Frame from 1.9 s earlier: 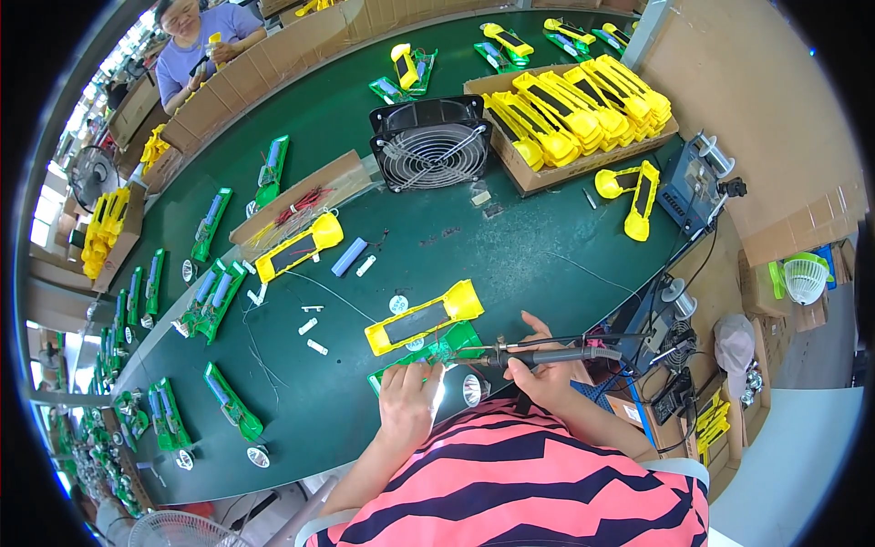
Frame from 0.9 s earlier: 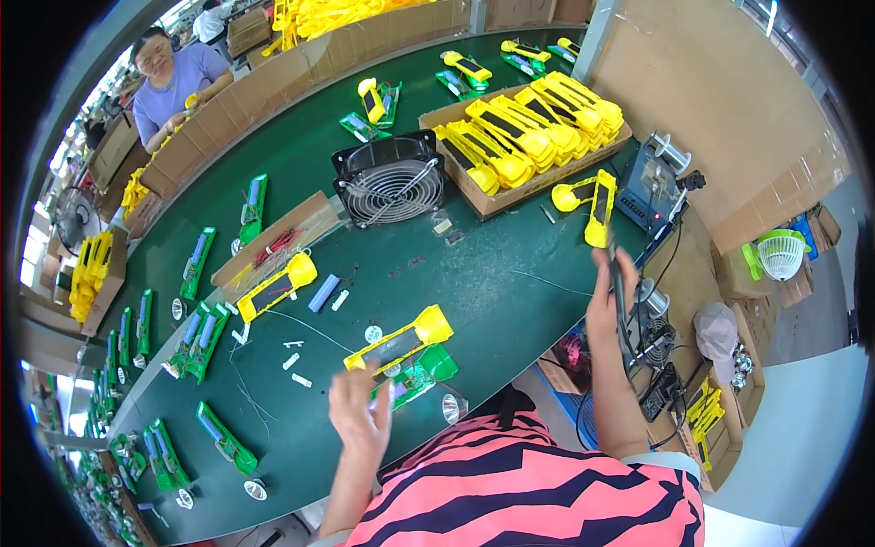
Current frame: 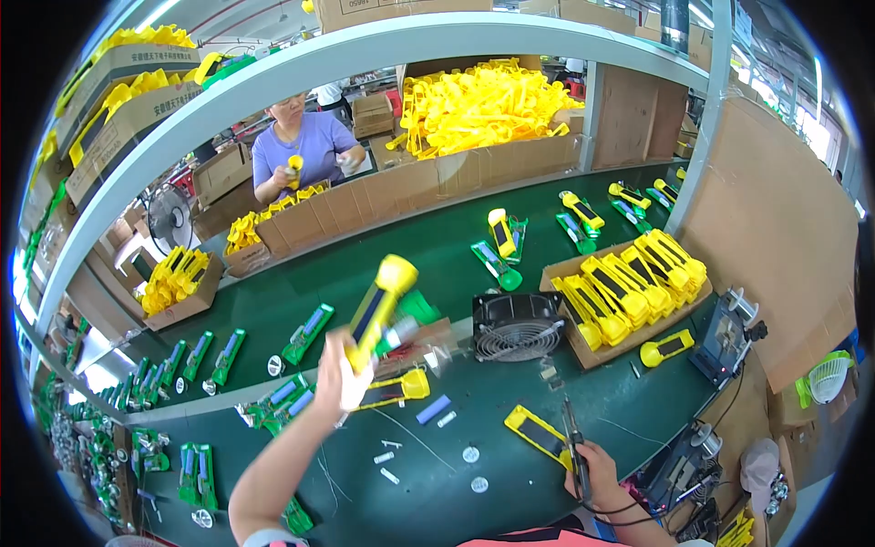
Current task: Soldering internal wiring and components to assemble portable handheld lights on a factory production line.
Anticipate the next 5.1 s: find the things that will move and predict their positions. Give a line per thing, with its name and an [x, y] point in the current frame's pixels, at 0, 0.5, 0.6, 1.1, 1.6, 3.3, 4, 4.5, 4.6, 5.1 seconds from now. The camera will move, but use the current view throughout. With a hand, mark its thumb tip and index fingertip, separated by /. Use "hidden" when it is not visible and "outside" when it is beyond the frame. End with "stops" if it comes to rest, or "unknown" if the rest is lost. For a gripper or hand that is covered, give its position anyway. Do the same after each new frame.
soldering iron: [577, 458] [574, 457] [573, 457] [581, 454] [559, 474] [542, 474] [549, 477] stops
yellow light cover with solar panel: [375, 309] [368, 278] stops
green light body with battery: [396, 328] [382, 277] stops
yellow light cover with solar panel: [541, 436] [538, 435] [536, 433] [535, 446] [516, 448] [491, 486] stops
green light body with battery: [374, 317] [374, 317] [383, 307] [498, 522] [487, 521] stops
left hand: [370, 367]/[347, 343] [377, 308]/[383, 291] [382, 311]/[389, 304] [488, 513]/[523, 493] [458, 496]/[454, 482] unknown
right hand: [565, 472]/[575, 446] [568, 472]/[573, 446] [565, 465]/[570, 439] [571, 465]/[575, 440] [552, 479]/[551, 457] [519, 483]/[518, 475] [532, 481]/[531, 472] [539, 494]/[548, 464] stops

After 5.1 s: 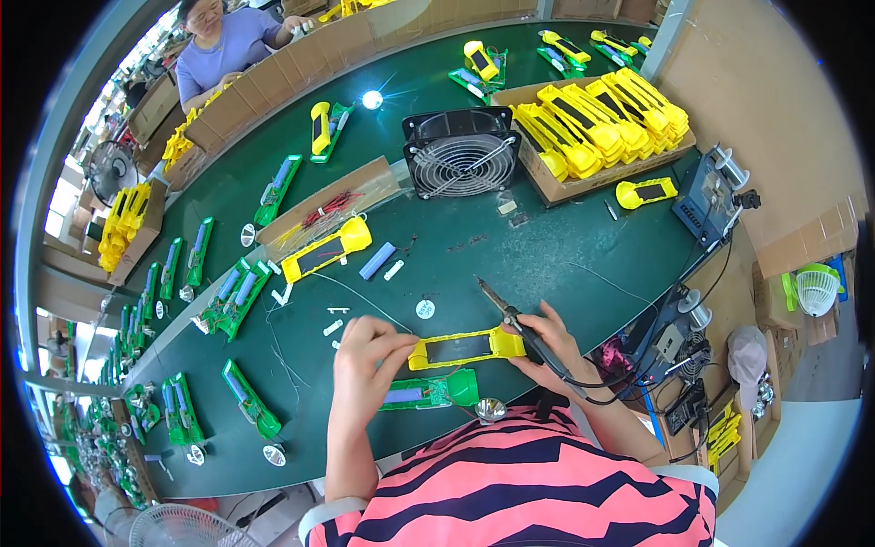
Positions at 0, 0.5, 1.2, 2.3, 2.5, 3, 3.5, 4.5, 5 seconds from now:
soldering iron: [532, 341] [528, 338] [544, 321] [507, 369] [498, 371] [505, 343] [552, 382] [557, 378] [563, 374]
yellow light cover with solar panel: [462, 349] [459, 348] [440, 357] [438, 357] [438, 356] [439, 335] stops
green light body with battery: [428, 392] [428, 392] [428, 392] [428, 392] [459, 389] [455, 367] stops
left hand: [406, 356]/[410, 342] [463, 380]/[463, 374] [449, 360]/[448, 358] [451, 361]/[449, 359] [451, 361]/[450, 357] [447, 379]/[446, 371] [447, 382]/[444, 377] [449, 378]/[446, 376] [447, 374]/[445, 371]
right hand: [514, 359]/[518, 321] [510, 355]/[511, 319] [524, 332]/[520, 323] [488, 399]/[493, 348] [480, 410]/[483, 351] [494, 377]/[488, 322] [526, 385]/[529, 371] [526, 380]/[531, 366] [541, 374]/[544, 363]

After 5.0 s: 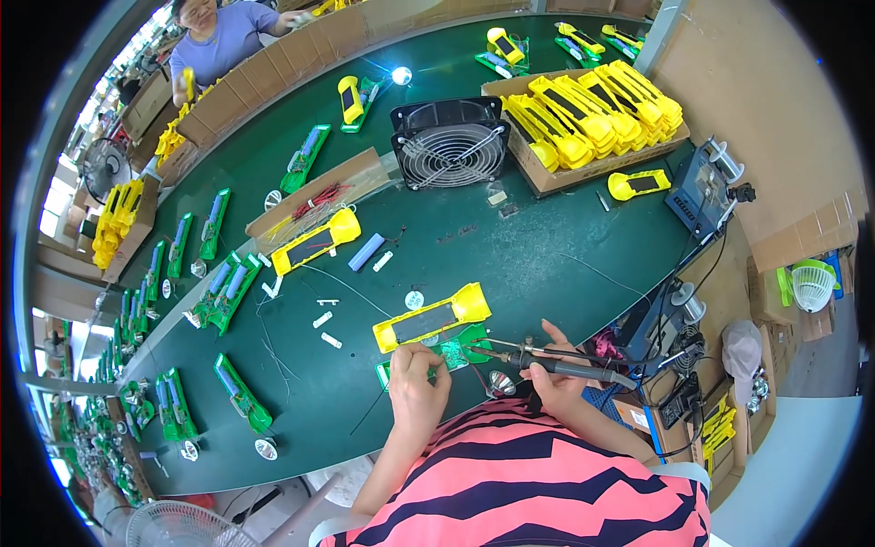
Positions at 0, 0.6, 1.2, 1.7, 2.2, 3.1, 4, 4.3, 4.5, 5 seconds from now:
soldering iron: [552, 365] [547, 370] [551, 367] [547, 365] [565, 357] [639, 215] [532, 327] stops
yellow light cover with solar panel: [428, 320] [428, 320] [428, 320] [428, 320] [428, 320] [430, 320] [272, 128] [301, 129] stops
green light body with battery: [440, 356] [433, 358] [435, 357] [434, 356] [436, 356] [433, 360] [281, 141] [314, 135] stops
yellow light cover with solar panel: [638, 183] [638, 183] [638, 183] [638, 183] [638, 183] [643, 191] [481, 287] [481, 287] [482, 286] [477, 310]
green light body with battery: [215, 223] [215, 223] [215, 223] [215, 223] [215, 223] [215, 223] [215, 223] [244, 182] [244, 167] [394, 373]
left hand: [437, 365]/[434, 362] [392, 383]/[392, 367] [439, 385]/[446, 364] [440, 386]/[447, 365] [440, 385]/[447, 365] [390, 339]/[387, 325] [308, 149]/[279, 160] [261, 193]/[244, 187] [258, 189]/[238, 163] [363, 364]/[345, 352]
right hand: [530, 365]/[534, 354] [518, 373]/[522, 361] [526, 366]/[526, 356] [517, 369]/[519, 357] [533, 357]/[537, 343] [636, 201]/[669, 185] [514, 343]/[522, 308] [513, 342]/[515, 313] [517, 335]/[518, 304] [524, 337]/[520, 312]

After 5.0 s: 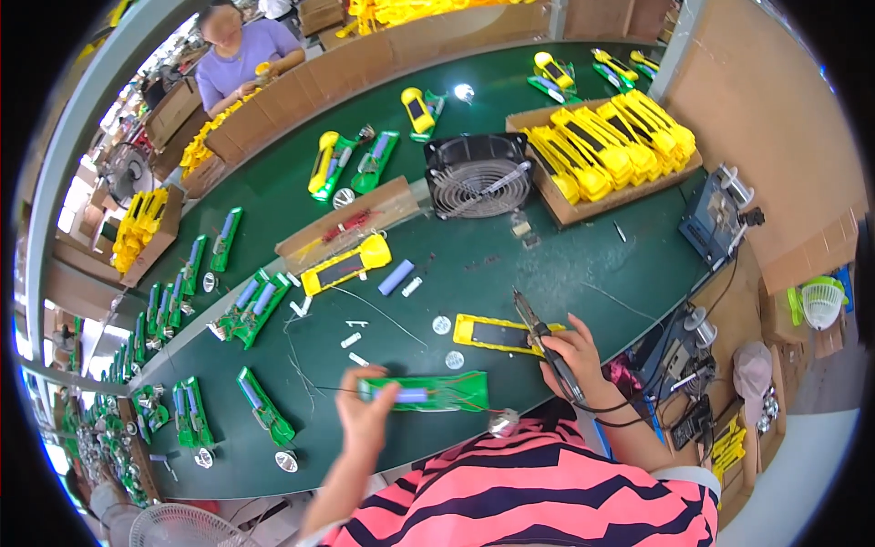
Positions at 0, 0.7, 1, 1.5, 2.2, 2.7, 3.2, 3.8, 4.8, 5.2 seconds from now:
soldering iron: [551, 354] [557, 368] [542, 385] [529, 352] [546, 360] [552, 365] [552, 365] [542, 361] [547, 349] [561, 360]
yellow light cover with solar panel: [503, 335] [502, 338] [483, 365] [475, 367] [479, 367] [483, 368] [484, 368] [469, 364] [452, 374] [452, 373]
green light body with battery: [427, 392] [460, 397] stops
left hand: [391, 384]/[374, 371] [475, 394]/[478, 386] [432, 367]/[435, 365] [430, 378]/[437, 372] [430, 378]/[437, 371] [428, 380]/[435, 372] [452, 374]/[455, 364] [474, 391]/[479, 381] [460, 376]/[460, 376] [460, 375]/[460, 375]
right hand: [545, 362]/[543, 338] [543, 369]/[543, 347] [521, 392]/[522, 372] [505, 361]/[504, 353] [524, 367]/[525, 352] [529, 386]/[536, 351] [531, 384]/[534, 350] [516, 377]/[518, 340] [524, 360]/[525, 350] [531, 371]/[532, 358]

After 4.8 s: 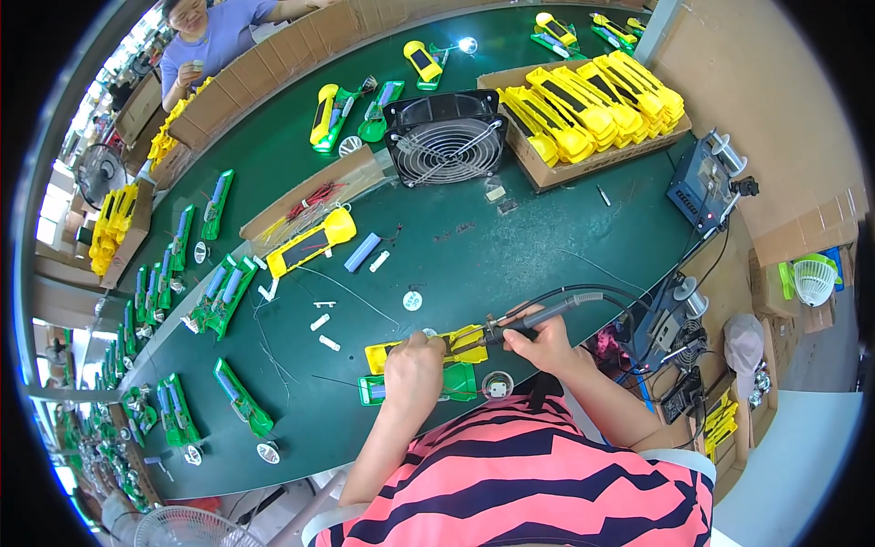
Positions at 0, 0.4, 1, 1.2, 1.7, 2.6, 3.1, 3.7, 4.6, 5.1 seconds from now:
soldering iron: [526, 321] [541, 333] [487, 372] [485, 369] [508, 333] [542, 363] [547, 366] [555, 372] [550, 369] [545, 368]
yellow light cover with solar panel: [427, 351] [427, 350] [424, 351] [426, 348] [430, 321] stops
green light body with battery: [424, 386] [424, 386] [437, 385] [439, 381] [439, 356] [439, 354] [441, 352] [437, 353] stops
left hand: [435, 353]/[435, 353] [435, 352]/[436, 352] [438, 354]/[436, 352] [435, 357]/[429, 355] [446, 361]/[446, 358] [437, 367]/[434, 365] [435, 366]/[433, 364] [430, 365]/[418, 368] [437, 381]/[445, 364] [437, 385]/[444, 363]
right hand: [502, 334]/[503, 323] [509, 346]/[509, 332] [470, 404]/[470, 346] [469, 403]/[469, 345] [487, 363]/[484, 318] [514, 367]/[518, 352] [514, 372]/[518, 354] [526, 373]/[534, 357] [523, 369]/[527, 358] [517, 370]/[520, 361]

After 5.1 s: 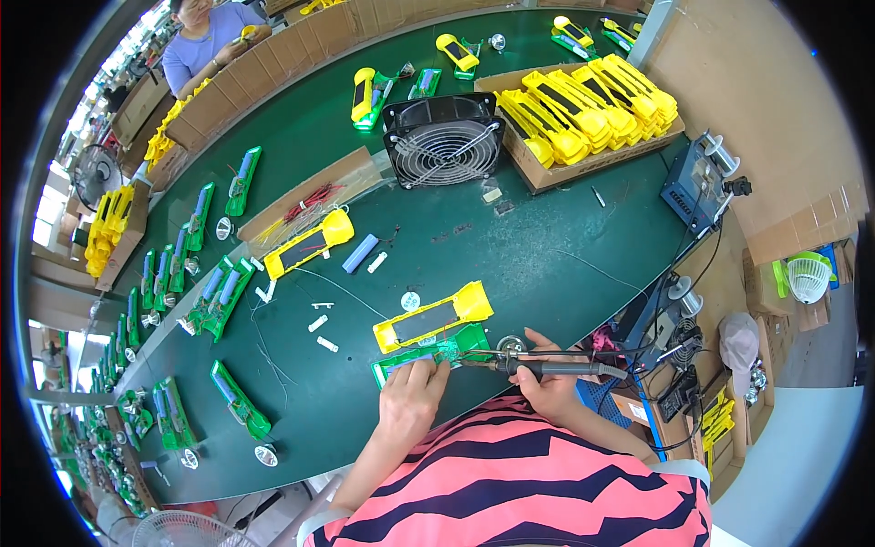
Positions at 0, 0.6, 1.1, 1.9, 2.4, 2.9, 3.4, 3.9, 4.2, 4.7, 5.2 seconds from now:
soldering iron: [543, 366] [559, 362] [579, 344] [635, 148] [636, 132] [658, 208] [537, 325] [535, 327] [529, 325] [551, 320] [565, 319]
yellow light cover with solar panel: [429, 319] [429, 319] [429, 317] [337, 108] [339, 114] [339, 114] [339, 114] [339, 114] [339, 114] [339, 114] [337, 83]
green light body with battery: [432, 356] [433, 355] [432, 354] [357, 118] [353, 118] [353, 118] [353, 118] [353, 118] [353, 118] [353, 118] [354, 87]
yellow light cover with solar panel: hidden hidden hidden hidden hidden [595, 156] [479, 295] [478, 299] [473, 296] [506, 275] [525, 268]
green light body with battery: [238, 398] [238, 398] [238, 398] [238, 398] [238, 398] [249, 399] [399, 381] [428, 376] stops
left hand: [436, 385]/[442, 363] [436, 382]/[444, 364] [376, 333]/[377, 313] [331, 148]/[305, 130] [269, 237]/[252, 244] [242, 377]/[224, 360] [369, 370]/[348, 358] [375, 377]/[331, 367] [465, 378]/[473, 362] [331, 139]/[308, 125] [340, 116]/[317, 109]
right hand: [515, 369]/[518, 360] [533, 365]/[534, 351] [562, 345]/[568, 324] [619, 153]/[631, 125] [621, 132]/[622, 106] [629, 199]/[630, 175] [519, 317]/[525, 303] [521, 328]/[522, 305] [518, 324]/[520, 305] [542, 320]/[546, 297] [558, 311]/[562, 300]

